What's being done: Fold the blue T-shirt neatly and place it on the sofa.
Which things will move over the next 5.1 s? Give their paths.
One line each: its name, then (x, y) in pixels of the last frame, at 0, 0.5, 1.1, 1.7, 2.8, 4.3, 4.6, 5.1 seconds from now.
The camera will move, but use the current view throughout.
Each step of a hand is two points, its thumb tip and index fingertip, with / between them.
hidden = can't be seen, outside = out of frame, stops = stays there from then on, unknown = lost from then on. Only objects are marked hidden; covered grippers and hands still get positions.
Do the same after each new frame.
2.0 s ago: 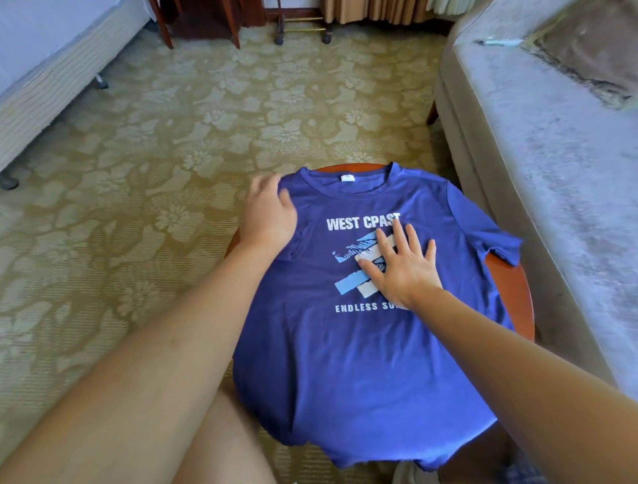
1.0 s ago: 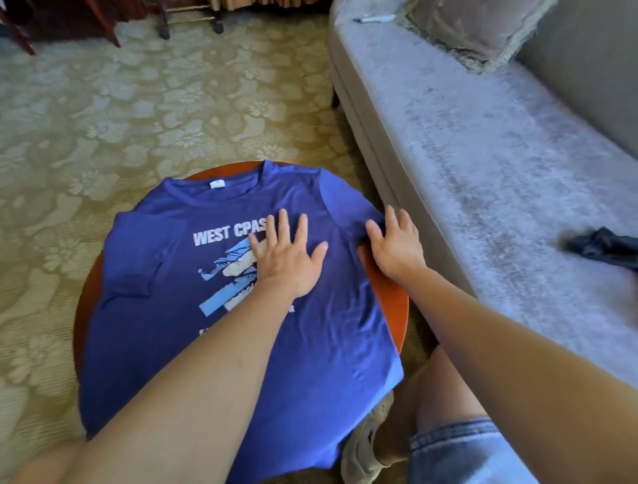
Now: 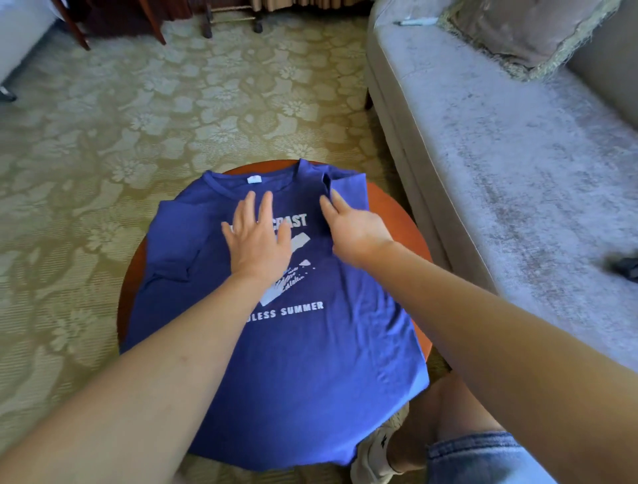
blue T-shirt: (284, 309) (283, 308) (287, 304) (279, 329) (278, 286) (265, 324) (267, 333) (277, 326)
left hand: (281, 219)/(263, 191) (239, 242)/(210, 219) (208, 252)/(177, 229) (172, 395)/(125, 363) (173, 291)/(136, 255) (169, 409)/(167, 357) (184, 398)/(177, 352) (162, 365)/(168, 347)
right hand: (337, 236)/(322, 192) (315, 242)/(332, 215) (364, 242)/(383, 213) (412, 375)/(419, 341) (389, 274)/(394, 231) (413, 369)/(397, 343) (411, 365)/(400, 347) (412, 372)/(396, 359)

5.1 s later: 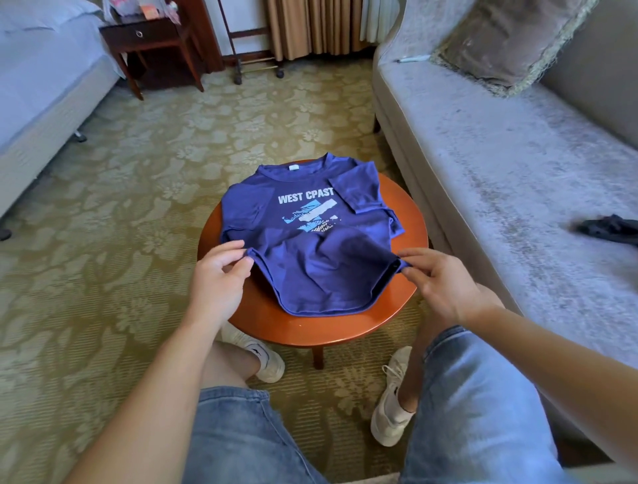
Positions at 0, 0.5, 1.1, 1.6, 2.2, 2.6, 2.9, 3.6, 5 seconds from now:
blue T-shirt: (314, 234) (306, 240) (311, 281) (316, 255) (313, 223) (315, 227) (309, 222) (310, 223) (307, 217)
left hand: (246, 256)/(249, 245) (213, 258)/(215, 256) (172, 288)/(183, 276) (166, 226)/(170, 221) (200, 169)/(199, 161) (236, 183)/(217, 175) (258, 215)/(235, 206) (245, 217)/(223, 205) (252, 202)/(246, 176)
right hand: (403, 268)/(392, 262) (392, 233)/(386, 249) (453, 256)/(441, 271) (457, 188)/(446, 201) (390, 139)/(387, 147) (367, 160)/(381, 150) (337, 209)/(350, 192) (338, 212)/(354, 195) (352, 234)/(363, 212)

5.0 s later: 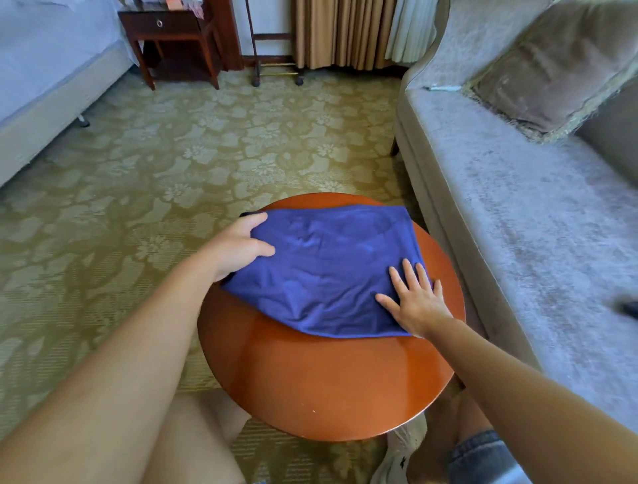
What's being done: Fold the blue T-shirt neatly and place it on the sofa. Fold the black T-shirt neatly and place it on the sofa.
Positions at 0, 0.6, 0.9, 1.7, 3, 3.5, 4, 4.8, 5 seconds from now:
blue T-shirt: (331, 269) (390, 279) (379, 276) (357, 270) (373, 302) (610, 369) hidden hidden hidden
left hand: (271, 251)/(267, 215) (445, 252)/(407, 220) (379, 295)/(359, 268) (314, 264)/(297, 233) (319, 273)/(321, 257) (507, 294)/(495, 245) outside outside outside
right hand: (379, 294)/(391, 266) (442, 273)/(431, 274) (432, 294)/(430, 282) (393, 269)/(401, 269) (434, 286)/(439, 250) outside unknown

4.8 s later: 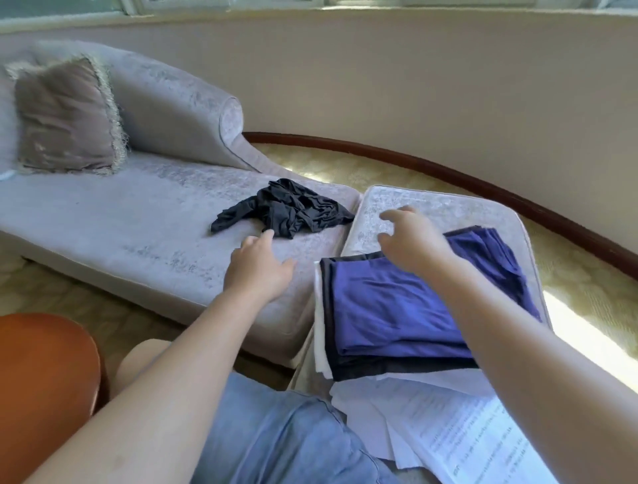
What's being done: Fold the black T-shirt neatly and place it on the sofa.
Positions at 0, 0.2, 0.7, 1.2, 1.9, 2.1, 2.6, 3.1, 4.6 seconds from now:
black T-shirt: (289, 208) (289, 208) (275, 199) (274, 203) outside outside outside outside outside
left hand: (291, 254)/(269, 226) (239, 252)/(216, 233) (194, 254)/(175, 244) (171, 256)/(152, 244) outside outside outside outside outside
right hand: (386, 232)/(380, 209) (308, 232)/(303, 218) (268, 230)/(268, 213) (255, 227)/(259, 222) outside unknown

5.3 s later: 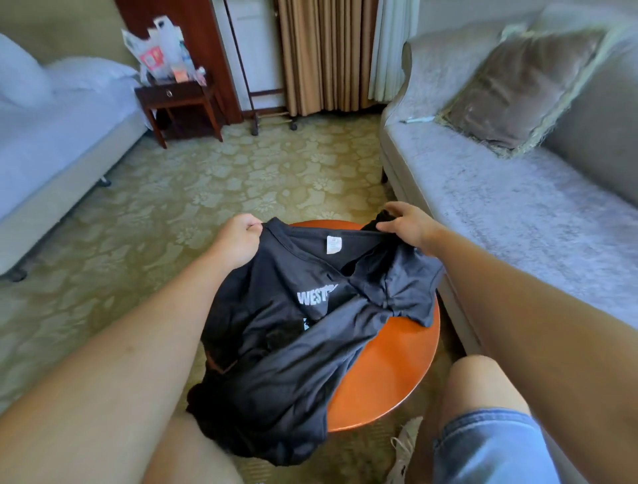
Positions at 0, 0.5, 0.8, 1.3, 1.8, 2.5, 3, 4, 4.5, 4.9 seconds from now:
black T-shirt: (304, 329) (305, 325) (307, 330) (308, 334) (308, 339) (283, 331) (304, 410) (328, 318) (333, 330) (338, 328)
left hand: (255, 223)/(262, 228) (196, 200)/(203, 195) (239, 217)/(246, 224) (264, 245)/(266, 249) (279, 250)/(272, 246) (188, 173)/(191, 148) outside (274, 220)/(268, 212) (269, 249)/(254, 240) (271, 269)/(252, 255)
right hand: (375, 225)/(383, 206) (396, 245)/(401, 237) (387, 239)/(384, 243) (380, 248)/(384, 245) (358, 249)/(362, 251) (403, 145)/(395, 164) outside/(543, 13) (366, 202)/(372, 206) (332, 249)/(343, 237) (328, 270)/(343, 250)

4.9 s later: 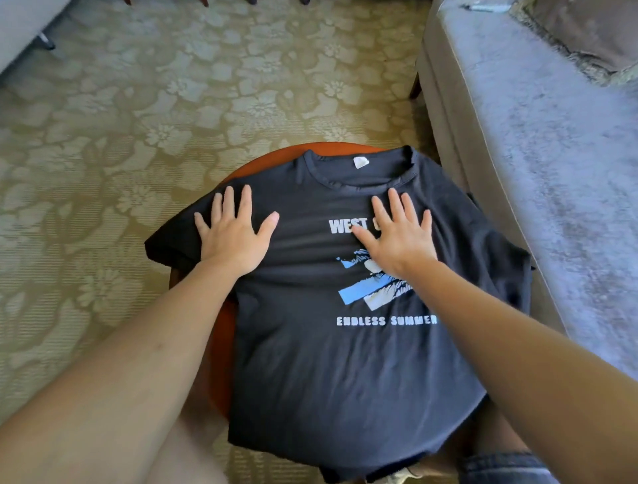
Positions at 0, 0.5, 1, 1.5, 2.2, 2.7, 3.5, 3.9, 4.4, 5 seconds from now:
black T-shirt: (359, 304) (365, 300) (367, 296) (371, 295) (369, 299) (349, 296) (366, 305) (350, 300) (329, 301) (326, 304)
left hand: (273, 213)/(244, 186) (224, 212)/(211, 186) (194, 224)/(159, 203) (191, 198)/(167, 174) (213, 226)/(198, 205) (187, 250)/(145, 203) (268, 226)/(247, 203) (275, 247)/(239, 211) (281, 242)/(255, 210) (373, 237)/(350, 197)
right hand: (356, 225)/(377, 195) (348, 213)/(373, 187) (268, 237)/(290, 206) (267, 235)/(290, 204) (264, 234)/(289, 203) (252, 230)/(274, 200) (326, 243)/(345, 213) (304, 247)/(323, 218) (357, 239)/(377, 214) (469, 231)/(503, 211)

